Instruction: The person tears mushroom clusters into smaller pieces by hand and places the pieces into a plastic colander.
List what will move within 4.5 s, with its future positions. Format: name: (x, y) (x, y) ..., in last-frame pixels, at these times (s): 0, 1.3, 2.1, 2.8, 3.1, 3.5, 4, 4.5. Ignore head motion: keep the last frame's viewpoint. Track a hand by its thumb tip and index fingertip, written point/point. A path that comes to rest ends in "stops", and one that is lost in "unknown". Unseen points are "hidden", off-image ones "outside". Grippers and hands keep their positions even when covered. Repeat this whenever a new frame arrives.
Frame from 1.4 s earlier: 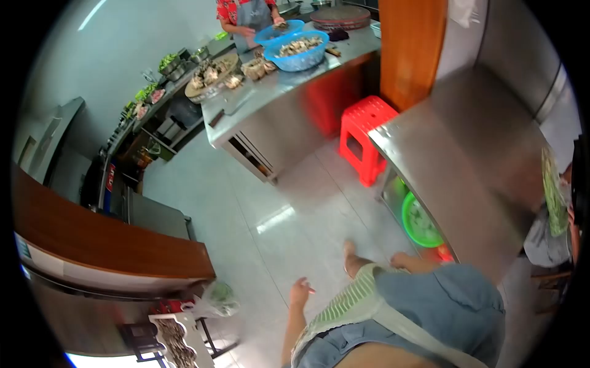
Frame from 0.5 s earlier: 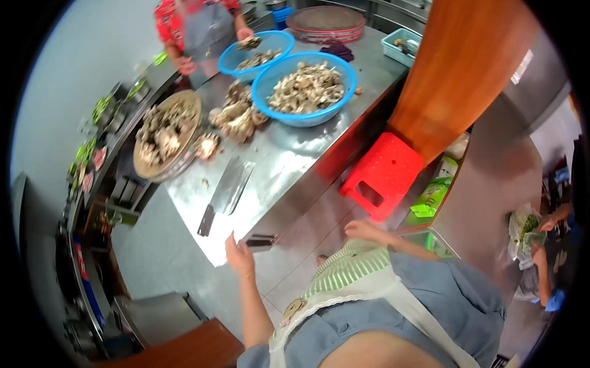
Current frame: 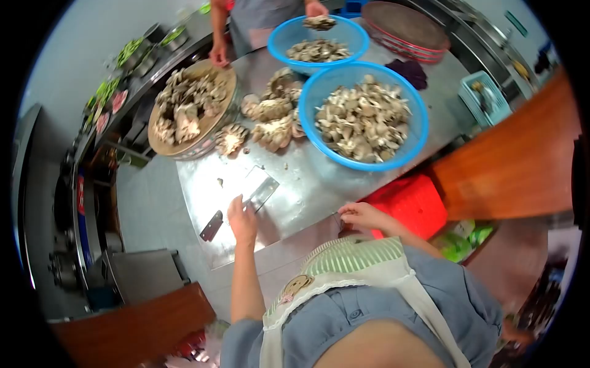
oyster mushroom cluster: (273, 134) (273, 134) (277, 135) (285, 161) (289, 162) (287, 157) (302, 153) (293, 166)
oyster mushroom cluster half: hidden hidden hidden hidden hidden hidden (268, 160) (255, 158)
left hand: (248, 207)/(241, 196) (227, 181)/(225, 174) (269, 138)/(258, 131) (286, 176)/(267, 150) (287, 176)/(279, 152) (281, 169)/(271, 149) (270, 160)/(253, 145) (275, 157)/(265, 143)
right hand: (343, 219)/(339, 213) (320, 199)/(320, 195) (322, 200)/(321, 197) (292, 160)/(301, 150) (291, 165)/(295, 144) (288, 162)/(289, 145) (304, 149)/(308, 146) (301, 156)/(292, 153)

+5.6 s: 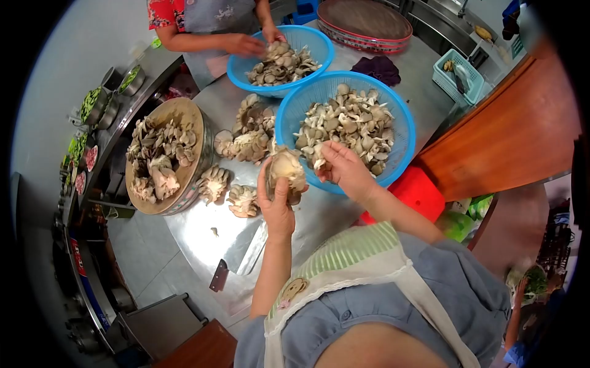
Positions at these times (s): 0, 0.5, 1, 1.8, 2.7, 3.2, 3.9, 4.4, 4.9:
oyster mushroom cluster: (286, 176) (331, 147) (329, 158) (337, 154) (344, 142) (341, 142) (339, 140) (345, 140) (350, 153)
left hand: (284, 178)/(272, 158) (333, 151)/(313, 137) (333, 160)/(320, 142) (337, 155)/(326, 135) (348, 153)/(334, 125) (344, 155)/(337, 126) (344, 151)/(333, 124) (343, 152)/(334, 129) (338, 160)/(346, 134)
right hand: (323, 148)/(317, 153) (345, 153)/(343, 134) (339, 154)/(337, 144) (346, 141)/(344, 139) (352, 150)/(353, 134) (351, 138)/(352, 130) (349, 144)/(346, 132) (356, 139)/(353, 132) (366, 138)/(359, 132)

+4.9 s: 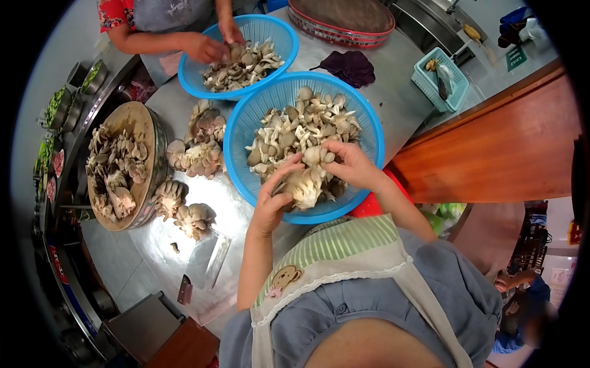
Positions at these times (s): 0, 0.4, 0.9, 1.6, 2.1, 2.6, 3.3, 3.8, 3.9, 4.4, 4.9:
oyster mushroom cluster: (303, 185) (311, 191) (300, 178) (295, 178) (295, 176) (286, 178) (283, 175) (292, 175) (292, 173) (289, 171) (293, 176)
left hand: (287, 198)/(299, 163) (294, 201)/(311, 170) (291, 186)/(291, 157) (291, 188)/(293, 158) (291, 184)/(288, 158) (280, 178)/(277, 152) (275, 180)/(282, 157) (295, 187)/(289, 158) (294, 186)/(288, 157) (287, 174)/(283, 156) (276, 170)/(282, 155)
right hand: (323, 166)/(316, 157) (319, 164)/(313, 159) (319, 167)/(321, 155) (303, 172)/(306, 170) (305, 172)/(305, 169) (342, 141)/(337, 137) (330, 143)/(331, 129) (302, 179)/(303, 169) (303, 174)/(304, 169) (319, 158)/(320, 137) (299, 188)/(295, 166)

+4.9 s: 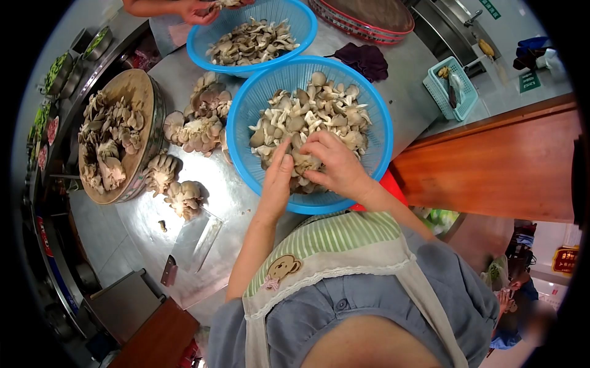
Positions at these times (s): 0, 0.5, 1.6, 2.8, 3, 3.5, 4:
left hand: (284, 153)/(290, 138) (292, 159)/(295, 140) (287, 159)/(282, 139) (301, 164)/(298, 140) (291, 161)/(289, 144) (304, 174)/(314, 167) (311, 161)/(304, 137)
right hand: (306, 175)/(305, 151) (317, 165)/(320, 155) (332, 151)/(341, 137) (316, 154)/(316, 151) (339, 131)/(340, 119) (333, 144)/(331, 132) (321, 151)/(312, 145)

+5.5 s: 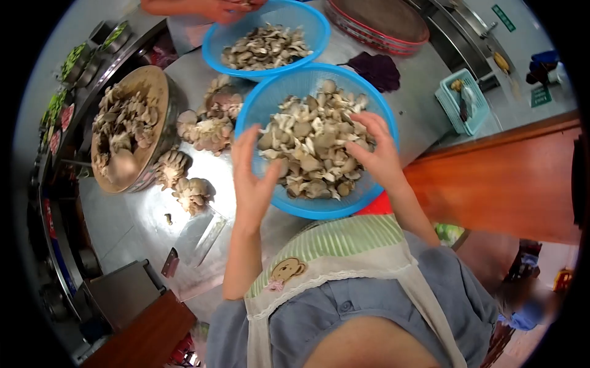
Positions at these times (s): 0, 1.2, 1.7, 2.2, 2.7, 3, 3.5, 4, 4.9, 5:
oyster mushroom cluster half: (192, 194) (192, 194) (192, 199) (203, 189) (291, 160) (333, 164) (334, 155) (320, 161) (300, 173) (306, 176)
small mushroom scrap: (168, 218) (168, 218) (168, 218) (168, 218) (176, 200) hidden hidden hidden hidden hidden
right hand: (355, 136)/(355, 120) (276, 193)/(266, 177) (203, 207)/(181, 190) (197, 208)/(188, 186) (279, 191)/(272, 157) (326, 175)/(323, 148) (334, 180)/(336, 134) (332, 194)/(335, 125) (337, 143)/(336, 150) (327, 153)/(329, 158)

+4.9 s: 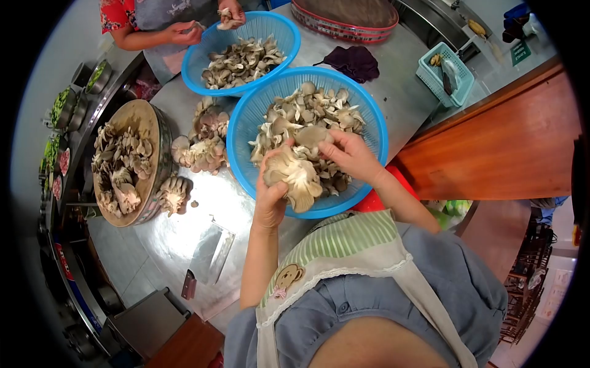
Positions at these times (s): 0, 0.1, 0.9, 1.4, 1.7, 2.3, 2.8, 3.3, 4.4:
oyster mushroom cluster half: (292, 177) (300, 178) (288, 169) (283, 158) (288, 162) (296, 161) (294, 167) (300, 163) (290, 170)
left hand: (286, 183)/(281, 145) (292, 183)/(287, 146) (280, 176)/(276, 146) (277, 162)/(265, 144) (282, 161)/(274, 146) (294, 165)/(286, 146) (287, 168)/(284, 151) (305, 177)/(289, 144) (301, 184)/(282, 149)
right hand: (322, 141)/(322, 148) (314, 152)/(318, 157) (305, 150)/(301, 148) (317, 162)/(313, 124) (308, 172)/(301, 150) (299, 184)/(298, 143) (321, 150)/(314, 139) (294, 179)/(299, 144) (299, 154)/(301, 152)

